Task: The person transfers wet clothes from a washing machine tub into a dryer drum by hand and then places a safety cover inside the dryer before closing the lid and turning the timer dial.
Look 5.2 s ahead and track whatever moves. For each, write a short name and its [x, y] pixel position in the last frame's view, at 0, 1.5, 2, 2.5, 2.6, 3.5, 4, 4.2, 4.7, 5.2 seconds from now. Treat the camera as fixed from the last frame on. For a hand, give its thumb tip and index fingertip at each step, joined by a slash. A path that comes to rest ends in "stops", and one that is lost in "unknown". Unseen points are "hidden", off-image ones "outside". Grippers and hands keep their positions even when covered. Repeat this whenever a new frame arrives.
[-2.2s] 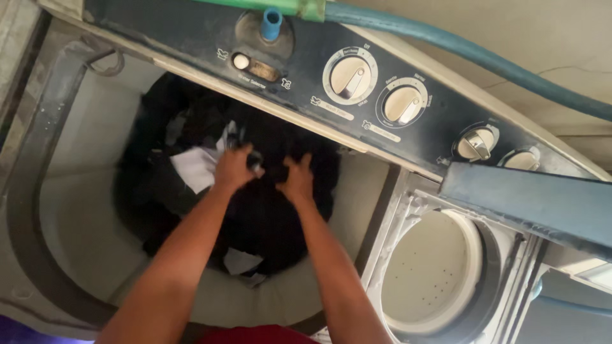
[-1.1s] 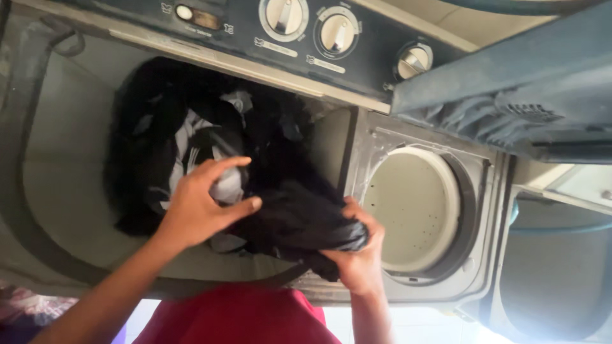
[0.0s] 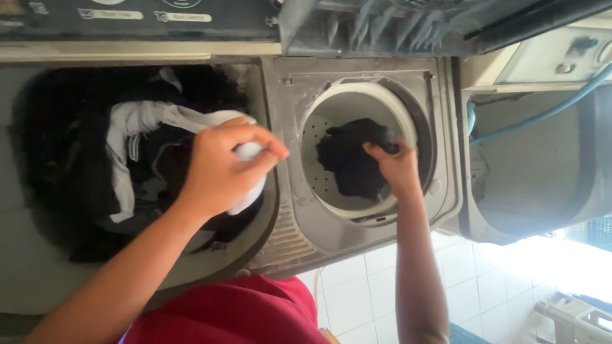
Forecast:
bunch of white clothes: [182, 129] [191, 178] [188, 193] [215, 208] [219, 204] [186, 153] [191, 176] stops
long black garment: hidden hidden [158, 176] [183, 214] [192, 212] [218, 230] [277, 156] [362, 77] [346, 132] [346, 151]
left hand: [275, 155]/[280, 154] [154, 143]/[94, 112] [161, 222]/[156, 231] [164, 294]/[159, 281] [165, 287]/[139, 258] [174, 240]/[172, 214] [245, 176]/[233, 148] [415, 24]/outside [376, 92]/[398, 61] [294, 157]/[298, 155]
right hand: [367, 145]/[382, 138] [160, 142]/[162, 100] [190, 190]/[184, 164] [229, 241]/[218, 209] [230, 241]/[222, 206] [205, 225]/[201, 203] [244, 181]/[249, 150] [315, 114]/[323, 87] [379, 122]/[376, 124] [384, 138]/[390, 144]

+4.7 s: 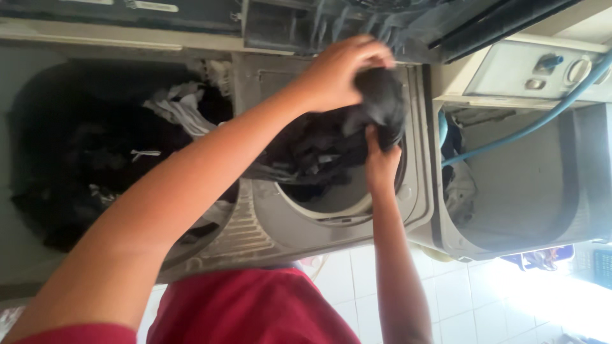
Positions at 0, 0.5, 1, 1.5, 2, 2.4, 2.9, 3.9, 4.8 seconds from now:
bunch of white clothes: [186, 115] [186, 115] [186, 115] [186, 115] [186, 115] [186, 115] [192, 172] [181, 189] [294, 180]
long black garment: [339, 139] [342, 159] [334, 153] [294, 157] [294, 157] [294, 157] [294, 157] [294, 157] hidden
left hand: [365, 96]/[386, 66] [286, 161]/[290, 160] [360, 109]/[368, 89] [181, 123]/[155, 103] [202, 147]/[149, 120] [154, 193]/[142, 183] [122, 262]/[117, 260] [187, 253]/[159, 176] [261, 161]/[232, 147]
right hand: [370, 129]/[369, 130] [379, 146]/[385, 153] [368, 136]/[361, 134] [357, 174]/[370, 160] [274, 167]/[276, 150] [232, 139]/[230, 124] [176, 163]/[162, 120] [180, 201]/[188, 168] [364, 178]/[363, 171]

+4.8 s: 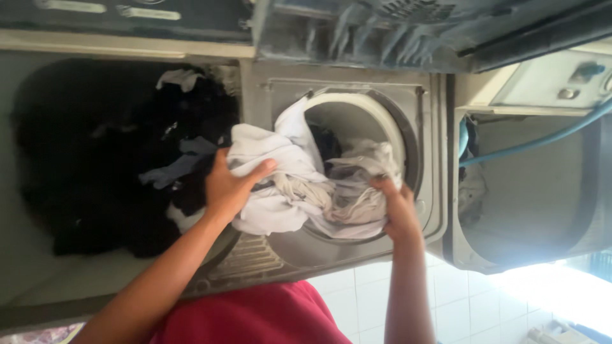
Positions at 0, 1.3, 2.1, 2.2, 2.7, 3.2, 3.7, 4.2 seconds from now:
bunch of white clothes: [306, 186] [331, 176] [385, 147] [384, 149] [354, 119] [330, 167] [306, 172] [306, 172]
left hand: [272, 168]/[240, 151] [274, 172]/[251, 132] [396, 204]/[376, 173] [397, 194]/[383, 166] [338, 116]/[301, 146] [293, 177]/[308, 174] [158, 184]/[142, 167] [206, 171]/[185, 127]
right hand: [378, 185]/[377, 176] [375, 183]/[375, 190] [404, 182]/[402, 156] [399, 177]/[402, 152] [431, 168]/[436, 153] [366, 208]/[363, 196] [305, 196]/[299, 182] [253, 166]/[249, 157]

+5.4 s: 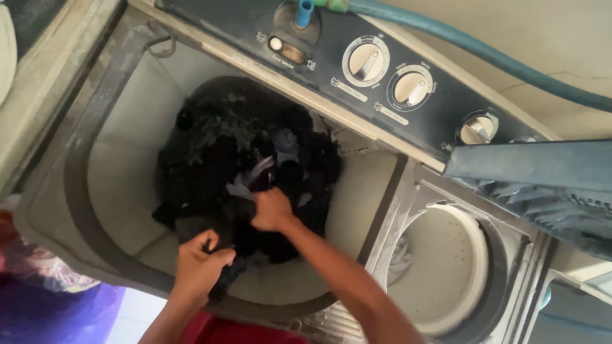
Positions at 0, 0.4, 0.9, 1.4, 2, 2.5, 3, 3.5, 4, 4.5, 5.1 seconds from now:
bunch of black clothes with white print: [225, 225] [291, 239] [326, 246] [465, 223] [398, 252] [367, 240] [316, 220] [297, 247] [313, 235] [329, 193] [313, 207]
grey-blue garment: [244, 186] hidden hidden hidden hidden hidden hidden hidden hidden [303, 214] [300, 227]
left hand: [230, 254]/[212, 254] [285, 251]/[259, 248] [288, 262]/[296, 185] [409, 303]/[439, 271] [453, 308]/[458, 274] [387, 205]/[384, 178] [308, 186]/[293, 183] [266, 236]/[257, 223] [288, 201]/[275, 200] [287, 189]/[275, 165] [250, 234]/[251, 237]
right hand: [255, 226]/[253, 201] [314, 261]/[324, 227] [370, 311]/[357, 278] [564, 311]/[543, 315] [509, 304]/[496, 283] [441, 274]/[437, 259] [427, 289]/[428, 277] [342, 231]/[346, 216] [293, 255]/[312, 233] [335, 167]/[359, 147] [321, 183]/[337, 157]

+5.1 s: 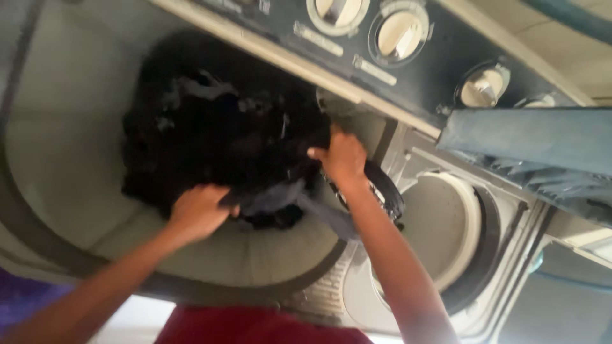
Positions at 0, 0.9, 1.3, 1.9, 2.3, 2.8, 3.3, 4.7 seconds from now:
bunch of black clothes with white print: [301, 177] [313, 226] [317, 230] [480, 267] [449, 263] [384, 235] [350, 209] [427, 234]
grey-blue garment: [287, 199] hidden hidden hidden hidden hidden hidden [322, 210]
left hand: [231, 207]/[233, 210] [247, 241]/[262, 188] [283, 233]/[281, 219] [503, 314]/[493, 273] outside [431, 231]/[436, 208] [287, 146]/[284, 150] outside/[471, 292]
right hand: [309, 151]/[327, 122] [288, 245]/[288, 230] [281, 252]/[290, 232] [506, 317]/[519, 261] [543, 337]/[550, 308] [442, 270]/[444, 245] [413, 260]/[422, 236] [490, 288]/[464, 261]

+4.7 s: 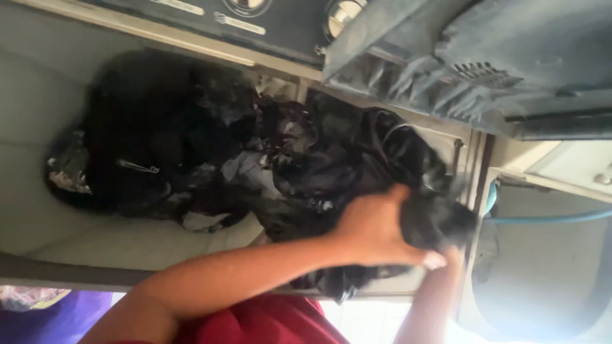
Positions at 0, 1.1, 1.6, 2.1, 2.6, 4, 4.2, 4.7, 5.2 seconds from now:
bunch of black clothes with white print: [368, 182] [322, 171] [470, 169] [398, 210] [383, 198] [426, 185] [466, 210] [356, 187] [356, 187]
grey-blue garment: [251, 174] [290, 181] [361, 152] [316, 152] [301, 151] [333, 147] [307, 147] [273, 148] [288, 149]
left hand: [431, 269]/[405, 216] [286, 125]/[281, 126] [561, 243]/[535, 214] [367, 202]/[389, 160] [346, 198]/[370, 167] [432, 163]/[416, 132] [377, 136]/[365, 116] [251, 118]/[217, 134] [256, 127]/[254, 115]
right hand: [447, 222]/[422, 206] [358, 198]/[361, 192] [459, 222]/[450, 208] [423, 222]/[436, 233] [417, 222]/[430, 228] [475, 232]/[470, 230] [546, 249]/[540, 244] [392, 224]/[406, 209] [356, 202]/[376, 179]

